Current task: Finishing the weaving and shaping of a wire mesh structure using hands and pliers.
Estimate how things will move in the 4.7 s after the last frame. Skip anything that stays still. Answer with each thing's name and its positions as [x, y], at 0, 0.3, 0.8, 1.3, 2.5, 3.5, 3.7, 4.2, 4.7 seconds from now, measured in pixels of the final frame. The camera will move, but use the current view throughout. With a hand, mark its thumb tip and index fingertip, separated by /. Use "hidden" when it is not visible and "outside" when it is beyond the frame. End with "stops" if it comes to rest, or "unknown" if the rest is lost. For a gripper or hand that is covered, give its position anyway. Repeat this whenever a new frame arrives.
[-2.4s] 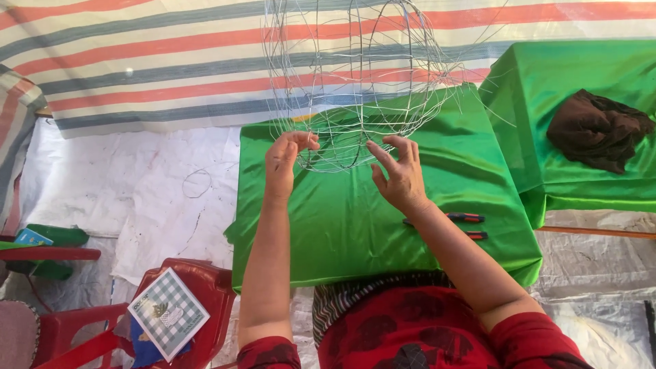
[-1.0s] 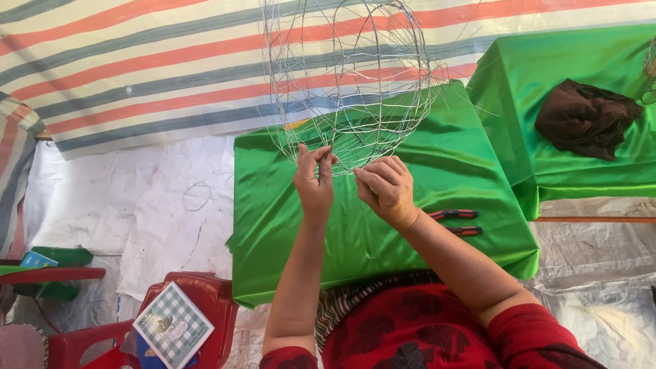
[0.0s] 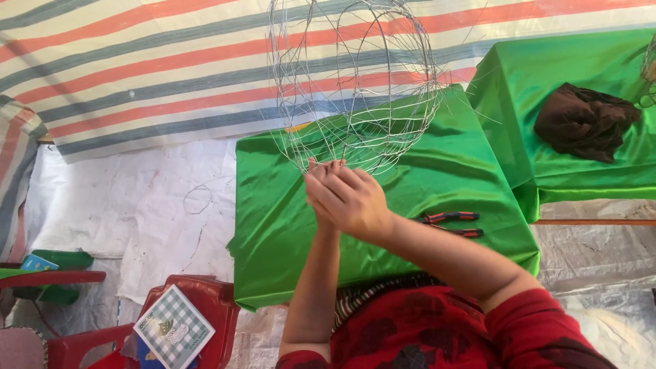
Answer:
left hand: [334, 164]/[344, 167] [323, 156]/[334, 169] [299, 129]/[316, 138] [324, 153]/[324, 140] [350, 152]/[351, 153] [280, 152]/[264, 150] [305, 152]/[293, 156] [303, 150]/[298, 152] [310, 156]/[298, 157]
right hand: [312, 193]/[314, 192] [353, 231]/[352, 230] [386, 212]/[382, 210] [391, 205]/[387, 202] [368, 156]/[362, 154] [411, 143]/[400, 141] [416, 145]/[408, 138] [377, 164]/[371, 152] [371, 158]/[370, 159]

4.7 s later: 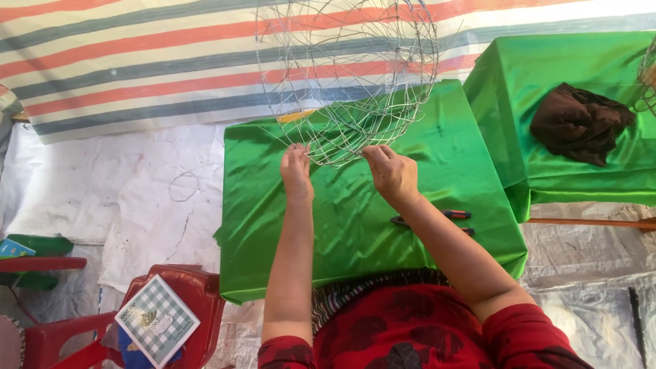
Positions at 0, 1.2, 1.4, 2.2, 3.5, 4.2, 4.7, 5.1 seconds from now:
silver wire mesh basket: [346, 70] [339, 68] [326, 65] [311, 75] [325, 91] stops
left hand: [302, 147]/[289, 147] [352, 150]/[351, 153] [323, 137]/[324, 141] [259, 155]/[264, 158] [284, 180]/[293, 185] [291, 183]/[298, 190] [290, 184]/[294, 185] [275, 173]/[262, 167]
right hand: [365, 153]/[365, 153] [393, 148]/[404, 128] [409, 165]/[415, 150] [404, 176]/[404, 164] [310, 170]/[302, 171] [313, 170]/[297, 167] [333, 170]/[328, 154] [355, 159]/[365, 132]

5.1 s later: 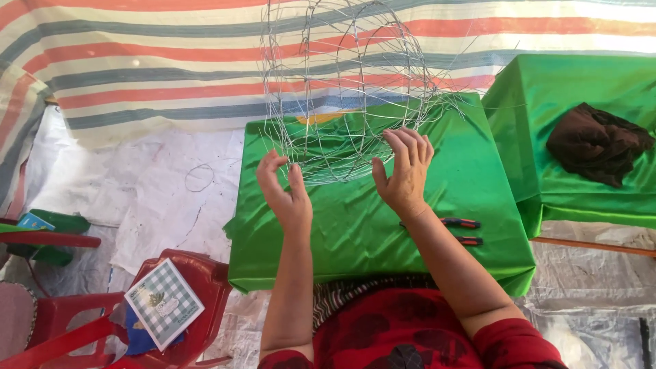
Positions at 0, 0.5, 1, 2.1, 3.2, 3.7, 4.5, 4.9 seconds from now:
silver wire mesh basket: [346, 90] [344, 89] [349, 94] [356, 115] [321, 116] [360, 104] [370, 119] [373, 119]
left hand: [293, 164]/[282, 158] [299, 162]/[298, 165] [297, 170]/[295, 173] [261, 210]/[260, 194] [242, 199]/[173, 129] [308, 211]/[294, 204] [293, 154]/[291, 156] [297, 147]/[294, 149]
right hand: [371, 157]/[383, 132] [370, 173]/[373, 147] [365, 184]/[367, 159] [428, 144]/[454, 114] [416, 181]/[456, 96] [415, 170]/[454, 119] [419, 183]/[441, 144] [417, 185]/[438, 146]

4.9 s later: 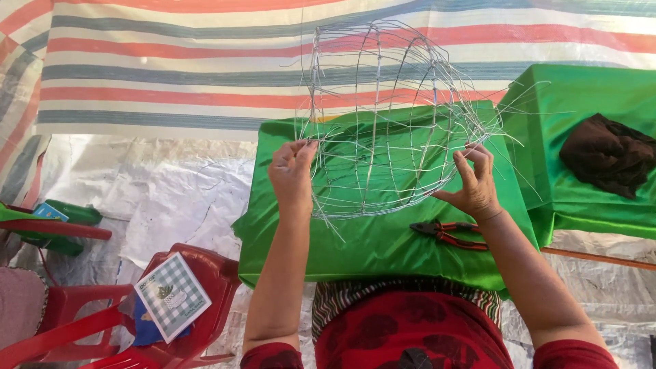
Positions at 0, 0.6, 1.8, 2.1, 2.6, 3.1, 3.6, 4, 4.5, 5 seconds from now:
silver wire mesh basket: [390, 121] [384, 124] [383, 130] [386, 130] [391, 132] [393, 135] [390, 133] [390, 133] [392, 128] [382, 122]
left hand: [315, 145]/[312, 147] [309, 160]/[299, 164] [326, 189]/[324, 187] [328, 179]/[327, 172] [334, 173]/[321, 135] [334, 172]/[323, 136] [337, 178]/[324, 139] [312, 157]/[313, 143] [339, 123]/[338, 138] [311, 95]/[317, 109]
right hand: [429, 188]/[453, 150] [454, 183]/[459, 151] [341, 161]/[348, 170] [344, 167]/[343, 155] [386, 187]/[393, 160] [402, 177]/[384, 170] [406, 176]/[387, 167] [411, 182]/[416, 164] [449, 214]/[454, 202] [455, 180]/[462, 157]

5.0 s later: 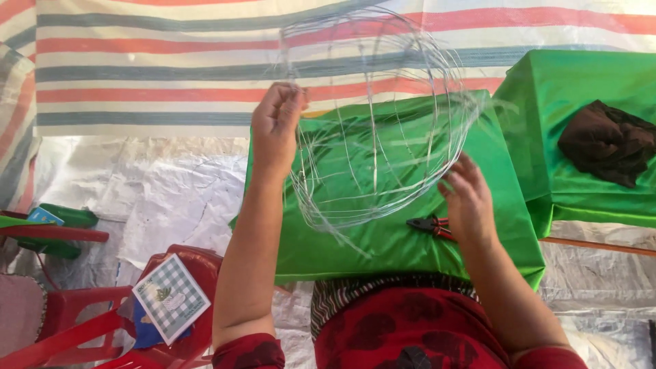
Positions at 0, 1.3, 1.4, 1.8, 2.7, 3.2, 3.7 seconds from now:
silver wire mesh basket: [375, 117] [345, 116] [345, 114] [347, 115] [346, 113] [349, 115] [347, 119]
left hand: [299, 93]/[307, 106] [351, 213]/[343, 199] [356, 203]/[348, 185] [357, 195]/[352, 196] [354, 197]/[347, 202] [387, 201]/[376, 187] [383, 175]/[376, 178]
right hand: [452, 174]/[460, 150] [417, 127]/[422, 106] [427, 151]/[428, 142] [383, 201]/[390, 177] [379, 197]/[375, 183] [399, 181]/[394, 175] [387, 188]/[394, 184]

